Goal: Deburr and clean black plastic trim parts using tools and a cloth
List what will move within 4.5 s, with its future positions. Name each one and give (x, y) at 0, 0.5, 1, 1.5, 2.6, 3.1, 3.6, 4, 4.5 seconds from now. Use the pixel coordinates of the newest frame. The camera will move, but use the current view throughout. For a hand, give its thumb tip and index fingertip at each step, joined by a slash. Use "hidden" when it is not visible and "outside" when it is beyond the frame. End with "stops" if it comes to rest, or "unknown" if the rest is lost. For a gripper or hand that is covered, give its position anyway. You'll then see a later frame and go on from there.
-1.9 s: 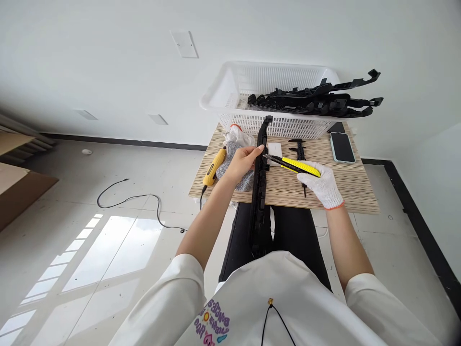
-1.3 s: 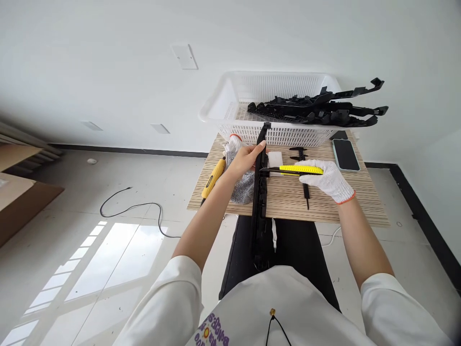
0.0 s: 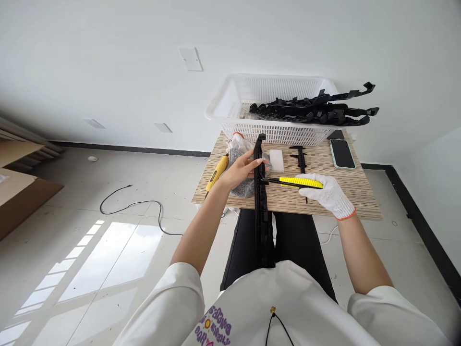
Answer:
long black plastic trim part: (261, 200) (257, 201) (256, 200) (257, 197) (253, 194) (253, 194) (253, 194) (251, 198) (266, 192)
yellow and black utility knife: (293, 183) (289, 198) (284, 211) (283, 221) hidden hidden hidden (292, 222) (298, 217)
left hand: (263, 159)/(263, 146) (255, 175)/(262, 170) (261, 198)/(260, 183) (260, 193)/(265, 190) unknown
right hand: (299, 191)/(295, 178) (293, 209)/(288, 194) (289, 224)/(284, 207) (290, 227)/(284, 210) unknown

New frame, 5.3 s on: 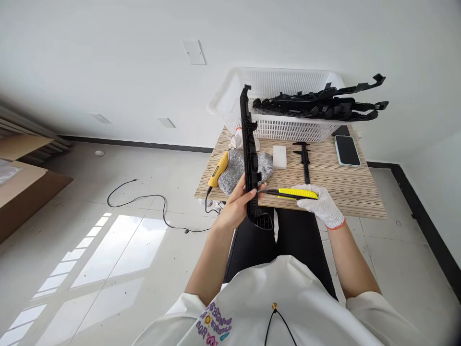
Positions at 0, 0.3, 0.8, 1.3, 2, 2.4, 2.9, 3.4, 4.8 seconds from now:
long black plastic trim part: (251, 161) (249, 148) (246, 141) (250, 136) (248, 129) (259, 138) (260, 148) (259, 150) (263, 169)
yellow and black utility knife: (290, 193) (285, 198) (285, 206) (288, 198) (291, 192) (290, 192) (291, 192) (286, 198) (287, 197)
left hand: (258, 190)/(256, 171) (251, 172)/(256, 168) (245, 162)/(250, 160) (263, 174)/(259, 152) (251, 167)/(251, 157) (255, 175)/(253, 159) (258, 168)/(266, 185) (262, 176)/(267, 172) (268, 175)/(268, 176)

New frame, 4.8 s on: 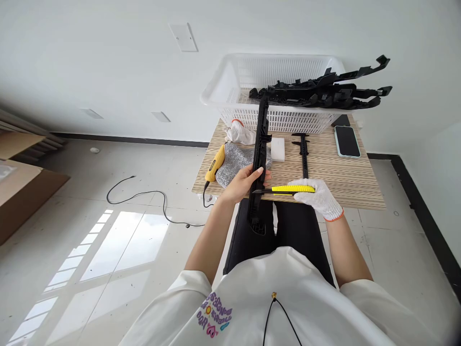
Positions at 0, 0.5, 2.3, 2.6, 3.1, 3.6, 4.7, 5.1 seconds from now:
long black plastic trim part: (260, 161) (254, 165) (255, 186) (255, 186) (255, 186) (255, 186) (259, 190) (259, 192)
yellow and black utility knife: (286, 189) (286, 188) (294, 178) (294, 175) (294, 174) (293, 175) (299, 151) (290, 146)
left hand: (265, 168)/(266, 169) (256, 157)/(264, 164) outside/(305, 296) (250, 159)/(250, 168) unknown
right hand: (293, 195)/(288, 183) (293, 194)/(288, 183) (299, 186)/(294, 176) (299, 184)/(296, 175) (298, 182)/(296, 175) (298, 183)/(295, 174) (304, 160)/(303, 154) (296, 141)/(299, 145)

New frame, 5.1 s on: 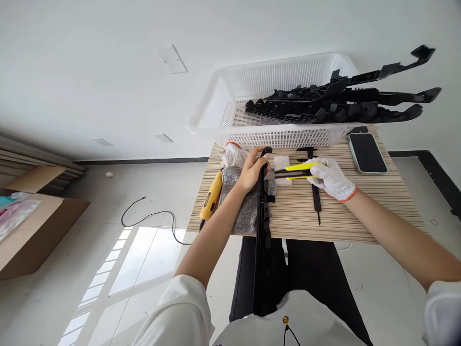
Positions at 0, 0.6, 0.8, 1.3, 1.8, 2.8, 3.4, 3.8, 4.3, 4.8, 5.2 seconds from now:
long black plastic trim part: (263, 227) (263, 222) (262, 223) (260, 220) (261, 232) (249, 267) (261, 241) (273, 232) (271, 237) (272, 238) (275, 241)
yellow and black utility knife: (296, 171) (293, 169) (293, 167) (292, 168) (289, 176) (296, 167) (298, 174) (300, 170) (295, 178) (293, 177) (296, 182)
left hand: (269, 152)/(267, 149) (265, 149)/(269, 158) (265, 148)/(269, 160) (259, 147)/(264, 159) (267, 153)/(268, 165) (268, 306)/(271, 272) (266, 183)/(268, 176) (252, 175)/(251, 173) (260, 182)/(263, 174) (261, 182)/(258, 167) (269, 173)/(266, 161)
right hand: (303, 167)/(307, 168) (299, 170)/(299, 169) (300, 166)/(304, 166) (299, 166)/(305, 168) (296, 177)/(294, 177) (307, 167)/(315, 167) (311, 173)/(316, 172) (313, 173)/(317, 174) (308, 180)/(310, 177) stops

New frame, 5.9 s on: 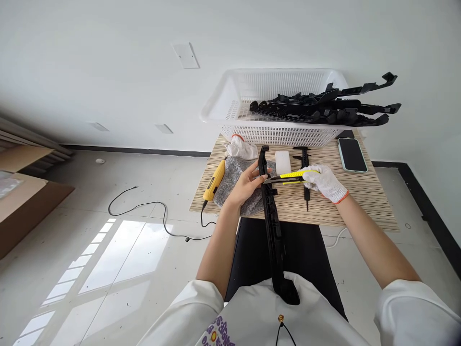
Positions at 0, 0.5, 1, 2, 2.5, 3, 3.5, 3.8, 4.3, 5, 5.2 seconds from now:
long black plastic trim part: (272, 221) (268, 219) (268, 219) (270, 222) (270, 223) (257, 182) (257, 182) (257, 182) (269, 222) stops
left hand: (268, 175)/(266, 158) (264, 172)/(263, 153) (264, 171)/(262, 156) (268, 176)/(269, 161) (265, 170)/(267, 165) (277, 217)/(288, 201) outside/(256, 316) (242, 202)/(242, 211) (257, 161)/(261, 156) (263, 169)/(261, 156) (260, 165)/(260, 153)

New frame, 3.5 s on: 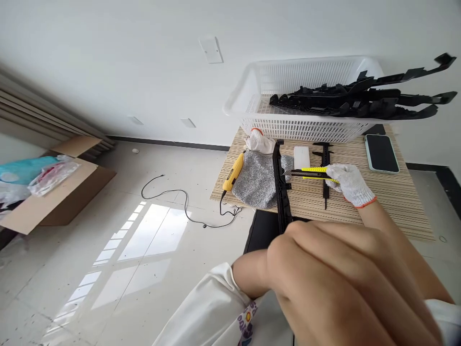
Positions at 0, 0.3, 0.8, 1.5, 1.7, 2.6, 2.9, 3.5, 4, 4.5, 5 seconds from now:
long black plastic trim part: (283, 207) (283, 207) (286, 217) (286, 216) (286, 216) (285, 216) (288, 217) (286, 216) (288, 217) (292, 213) (286, 204)
yellow and black utility knife: (310, 173) (310, 173) (311, 174) (313, 173) (313, 171) (309, 179) (312, 174) (310, 176) (315, 187) (318, 202) (316, 189)
left hand: outside/(284, 298) (271, 192)/(264, 202) (277, 156)/(280, 151) (282, 164)/(280, 151) (280, 159)/(279, 148) (277, 159)/(280, 151) (286, 169)/(285, 152) (280, 162)/(282, 153) (289, 178)/(285, 154) (293, 190)/(294, 170) (288, 176)/(281, 167)
right hand: (322, 171)/(326, 174) (322, 171)/(328, 176) (323, 172)/(325, 173) (323, 174)/(326, 175) (323, 173)/(326, 174) (321, 175)/(324, 176) (323, 174)/(327, 177) (322, 175)/(326, 178) (326, 183)/(326, 185) (330, 197)/(324, 198) (332, 190)/(329, 192)

